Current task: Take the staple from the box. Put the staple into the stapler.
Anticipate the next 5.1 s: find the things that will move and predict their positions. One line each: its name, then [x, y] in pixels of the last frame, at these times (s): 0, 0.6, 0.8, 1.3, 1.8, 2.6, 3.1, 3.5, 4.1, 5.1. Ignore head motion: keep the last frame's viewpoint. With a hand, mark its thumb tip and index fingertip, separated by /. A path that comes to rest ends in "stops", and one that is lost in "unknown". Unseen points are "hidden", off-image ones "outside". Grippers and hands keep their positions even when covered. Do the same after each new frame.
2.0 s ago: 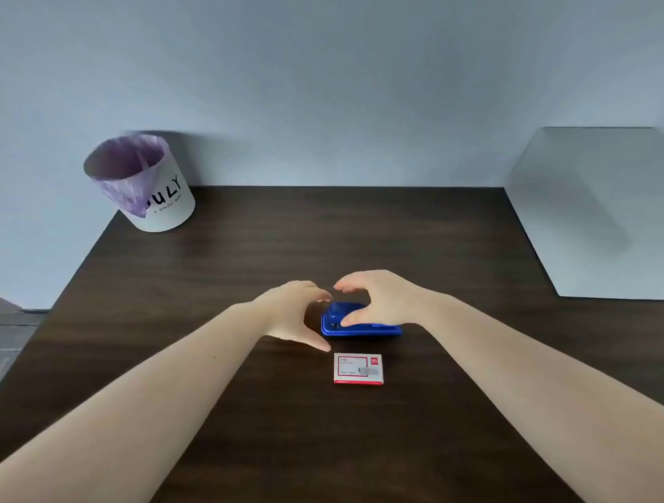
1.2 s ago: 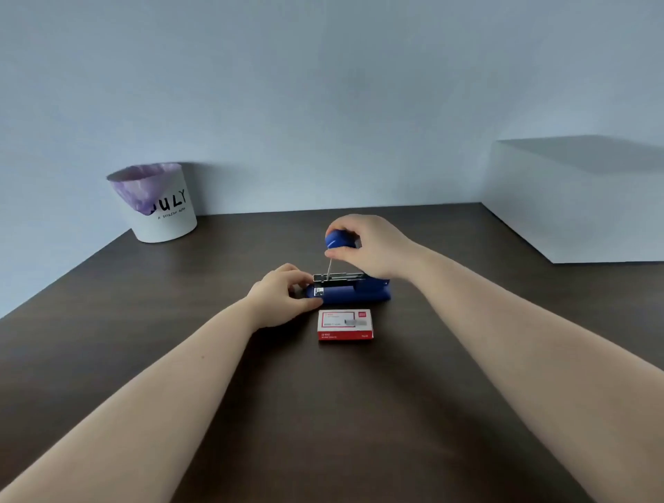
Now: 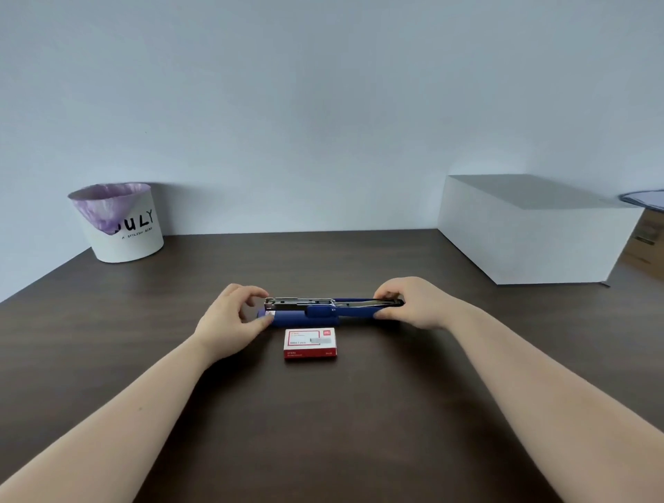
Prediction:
red and white staple box: [310, 343] [312, 340] [310, 325] [303, 324] [297, 317] [291, 318] [294, 324] [294, 325] [297, 337] [299, 343]
small strip of metal staples: hidden hidden hidden hidden hidden [324, 330] [324, 336] [323, 324] [344, 311] [335, 297]
left hand: [270, 316]/[268, 300] [308, 355]/[299, 328] [304, 342]/[300, 314] [291, 343]/[288, 312] [286, 334]/[281, 307] [280, 329]/[278, 305] [282, 335]/[281, 309] [282, 335]/[280, 311] [287, 351]/[280, 324] [292, 359]/[288, 334]
right hand: [373, 314]/[374, 305] [336, 307]/[332, 309] [336, 309]/[331, 313] [329, 312]/[321, 313] [339, 308]/[331, 307] [328, 330]/[325, 327] [326, 334]/[321, 331] [325, 323]/[323, 325] [349, 313]/[345, 314] [342, 296]/[335, 299]

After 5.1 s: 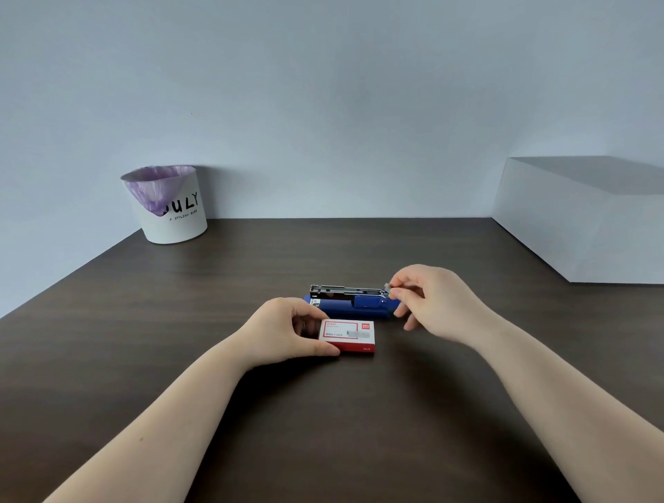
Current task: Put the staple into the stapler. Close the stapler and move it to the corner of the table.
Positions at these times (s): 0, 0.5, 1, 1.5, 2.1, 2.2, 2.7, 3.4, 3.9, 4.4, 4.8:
blue stapler: [365, 302] [365, 302] [353, 303] [350, 305] [347, 305] [347, 305] [336, 306] [367, 303] [363, 300] [335, 301] [339, 296]
small strip of metal staples: [387, 287] [361, 282] [352, 288] [350, 291] hidden hidden hidden hidden hidden hidden hidden
left hand: [341, 351]/[337, 325] [316, 304]/[314, 292] [291, 306]/[322, 289] [318, 313]/[323, 294] [319, 312]/[322, 296] [319, 313]/[322, 297] [319, 314]/[320, 298] [319, 315]/[318, 300] [319, 317]/[317, 302] [318, 315]/[315, 298] [266, 294]/[285, 279]
right hand: [395, 287]/[387, 290] [366, 285]/[361, 274] [356, 281]/[354, 284] [355, 282]/[351, 288] [358, 281]/[360, 289] [356, 287]/[354, 298] [340, 286]/[336, 294] [417, 309]/[422, 294] [364, 260]/[359, 225] [323, 287]/[315, 272] [352, 300]/[360, 292]

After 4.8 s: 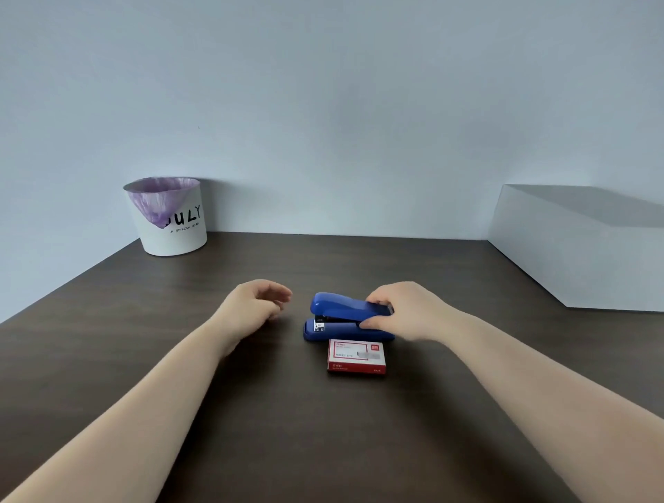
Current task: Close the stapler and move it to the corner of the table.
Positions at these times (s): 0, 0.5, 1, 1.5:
blue stapler: [348, 316] [384, 290] [445, 257] [483, 240]
left hand: [272, 311]/[292, 297] [337, 271]/[329, 286] [394, 257]/[385, 268] [402, 257]/[392, 267]
right hand: [360, 320]/[367, 312] [394, 293]/[409, 294] [459, 264]/[465, 263] [500, 249]/[502, 250]

